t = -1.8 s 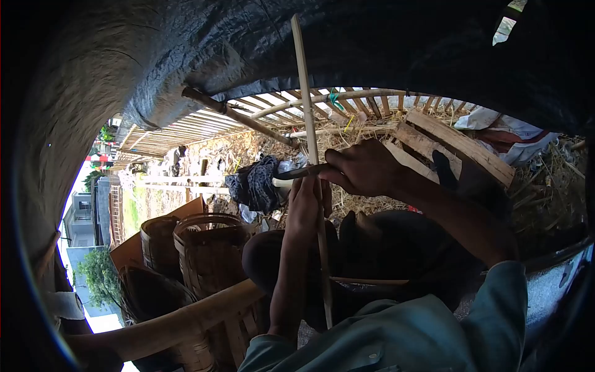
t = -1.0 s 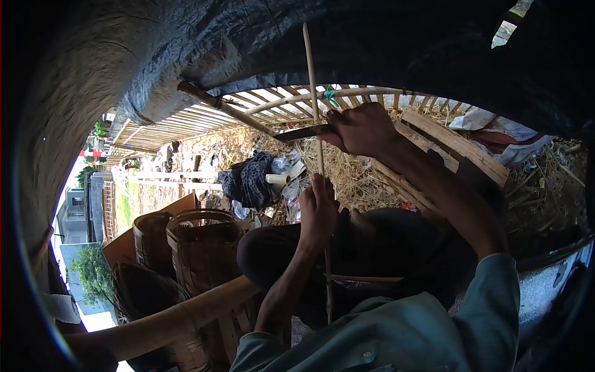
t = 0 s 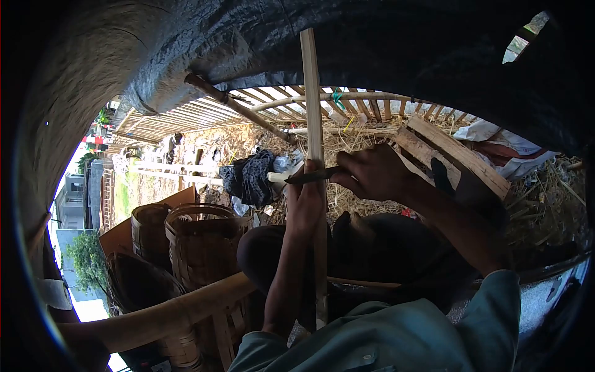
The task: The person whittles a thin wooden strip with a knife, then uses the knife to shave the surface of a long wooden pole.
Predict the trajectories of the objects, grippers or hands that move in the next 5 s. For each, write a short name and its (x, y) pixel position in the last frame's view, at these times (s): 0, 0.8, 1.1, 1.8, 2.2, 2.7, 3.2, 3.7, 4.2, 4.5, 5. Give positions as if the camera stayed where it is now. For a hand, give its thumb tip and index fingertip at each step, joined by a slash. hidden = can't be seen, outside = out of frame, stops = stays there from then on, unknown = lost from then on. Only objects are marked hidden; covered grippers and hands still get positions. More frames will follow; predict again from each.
long flat bamboo strip: (317, 175) (321, 178) (331, 181) (325, 177) (342, 186) (348, 187) (360, 197) (354, 188) (350, 182) (347, 183) (336, 183)
knife with pink handle: (324, 174) (319, 191) (336, 110) (323, 190) (347, 110) (358, 84) (372, 71) (380, 89) (382, 111) (371, 107) (352, 154)
left hand: (311, 169)/(324, 174) (309, 168)/(322, 193) (321, 172)/(328, 201) (320, 171)/(328, 184) (336, 186)/(347, 207) (341, 189)/(350, 207) (354, 201)/(362, 219) (347, 189)/(355, 207) (346, 184)/(351, 200) (341, 181)/(348, 197) (335, 182)/(339, 196)
right hand: (335, 180)/(348, 169) (321, 194)/(339, 176) (341, 117)/(358, 113) (328, 194)/(346, 177) (351, 107)/(368, 104) (363, 91)/(376, 93) (379, 83)/(390, 90) (381, 87)/(384, 109) (361, 125)/(368, 141) (359, 121)/(364, 136) (358, 166)/(364, 169)

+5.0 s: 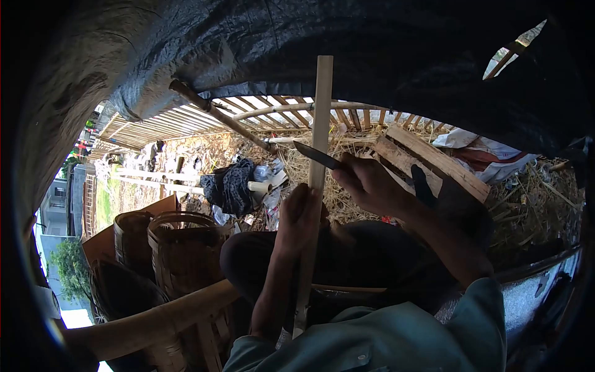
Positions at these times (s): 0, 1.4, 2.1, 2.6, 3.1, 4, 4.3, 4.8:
long flat bamboo strip: (315, 191) (307, 188) (306, 187) (313, 189) (343, 204) (312, 200) (316, 197) (317, 197)
knife with pink handle: (331, 163) (312, 171) (310, 148) (312, 114) (367, 49) (319, 167) (324, 182) (328, 180)
left hand: (315, 189)/(319, 203) (310, 183)/(313, 201) (310, 187)/(313, 199) (317, 190)/(321, 208) (347, 213)/(344, 228) (311, 191)/(322, 207) (319, 195)/(323, 200) (318, 196)/(322, 202)
right hand: (337, 174)/(342, 177) (313, 181)/(334, 172) (314, 157)/(335, 157) (319, 115)/(336, 119) (371, 51)/(382, 73) (323, 174)/(329, 169) (328, 189)/(329, 176) (324, 185)/(333, 172)

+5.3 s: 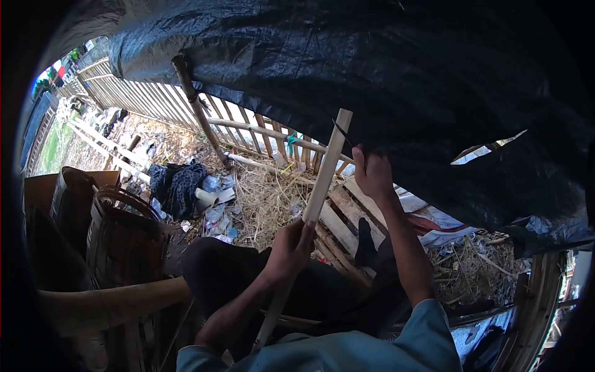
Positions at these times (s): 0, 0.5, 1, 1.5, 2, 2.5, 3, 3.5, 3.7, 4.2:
long flat bamboo strip: (309, 225) (301, 223) (302, 224) (299, 224) (307, 226) (294, 226) (290, 226) (287, 218) (293, 218) (305, 221)
knife with pink handle: (350, 141) (317, 198) (323, 190) (374, 134) (335, 165) (370, 123) (296, 214) (379, 144) (371, 140) (325, 179)
left hand: (312, 222)/(312, 238) (303, 213)/(301, 237) (305, 215)/(309, 239) (301, 216)/(305, 241) (308, 220)/(310, 248) (298, 215)/(301, 238) (292, 213)/(298, 230) (290, 210)/(293, 232) (296, 209)/(300, 233) (308, 213)/(310, 235)
right hand: (354, 150)/(357, 158) (317, 207)/(316, 199) (323, 195)/(327, 189) (371, 141)/(373, 157) (335, 166)/(339, 167) (371, 128)/(370, 145) (298, 220)/(306, 217) (381, 144)/(384, 160) (371, 144)/(370, 163) (326, 181)/(331, 179)

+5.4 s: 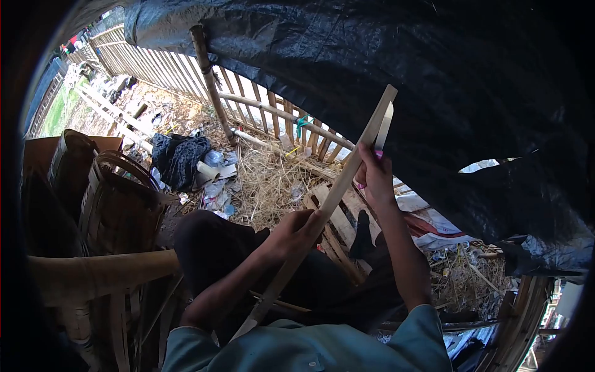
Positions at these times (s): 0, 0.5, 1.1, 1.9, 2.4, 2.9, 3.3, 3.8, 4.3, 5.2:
long flat bamboo strip: (324, 212) (316, 205) (312, 198) (310, 187) (307, 191) (314, 194) (316, 192) (313, 190) (310, 198) (306, 192)
knife with pink handle: (382, 138) (351, 166) (348, 153) (313, 185) (328, 153) (344, 143) (325, 168) (306, 195) (354, 140) (312, 186)
left hand: (322, 211)/(320, 230) (317, 206)/(318, 225) (311, 207)/(307, 226) (308, 200)/(306, 213) (303, 210)/(298, 214) (311, 207)/(310, 211) (305, 189)/(315, 207) (304, 192)/(308, 210) (307, 220)/(306, 215) (310, 194)/(308, 205)
right hand: (362, 145)/(361, 158) (348, 168)/(348, 178) (345, 160)/(349, 167) (317, 193)/(326, 193) (331, 160)/(341, 168) (345, 151)/(353, 158) (328, 178)/(335, 175) (311, 203)/(323, 204) (354, 146)/(359, 159) (317, 194)/(332, 197)

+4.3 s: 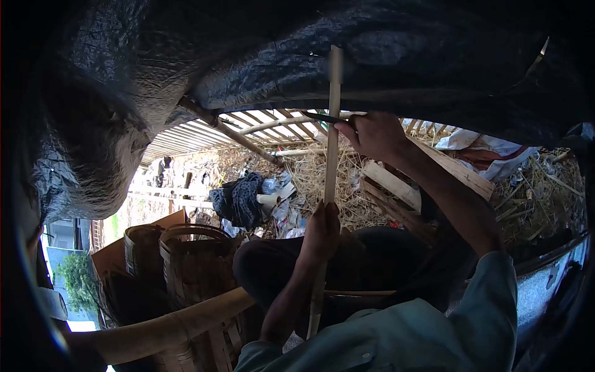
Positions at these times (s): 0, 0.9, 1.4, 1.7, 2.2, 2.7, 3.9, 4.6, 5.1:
knife with pink handle: (337, 121) (320, 183) (345, 112) (344, 114) (332, 157) (329, 167) (324, 177) (317, 181) (325, 131)
left hand: (335, 215)/(333, 210) (325, 191)/(329, 201) (338, 213)/(339, 219) (338, 210)/(339, 214) (323, 187)/(337, 199) (323, 191)/(336, 212) (326, 194)/(338, 198) (327, 192)/(330, 192) (332, 201)/(332, 206)
right hand: (336, 127)/(356, 134) (326, 190)/(348, 183) (341, 118)/(363, 123) (346, 121)/(364, 125) (337, 165)/(353, 161) (334, 174)/(347, 170) (327, 184)/(344, 176) (322, 186)/(341, 184) (328, 139)/(351, 144)

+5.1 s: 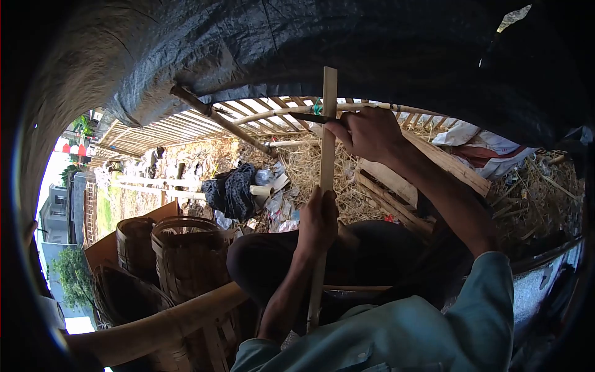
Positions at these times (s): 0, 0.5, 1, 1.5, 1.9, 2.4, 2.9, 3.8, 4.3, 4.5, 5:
long flat bamboo strip: (325, 195) (323, 194) (330, 199) (326, 199) (328, 198) (331, 191) (344, 193) (322, 190) stops
knife with pink handle: (325, 120) (320, 158) (335, 122) (379, 67) (340, 109) (327, 181) (370, 77) (324, 176) (341, 89) (337, 95) (323, 188)
left hand: (331, 194)/(331, 199) (328, 192)/(329, 195) (336, 204)/(335, 205) (335, 203)/(335, 205) (321, 191)/(337, 199) (329, 187)/(339, 196) (344, 193)/(350, 206) (317, 182)/(326, 206) (326, 188)/(338, 192) (326, 187)/(339, 185) (320, 189)/(331, 197)
right hand: (329, 127)/(352, 134) (325, 164)/(344, 159) (334, 128)/(357, 131) (381, 68)/(398, 92) (349, 115)/(362, 124) (332, 189)/(354, 184) (374, 81)/(392, 103) (327, 184)/(346, 178) (345, 96)/(368, 111) (342, 103)/(361, 109) (332, 193)/(346, 181)

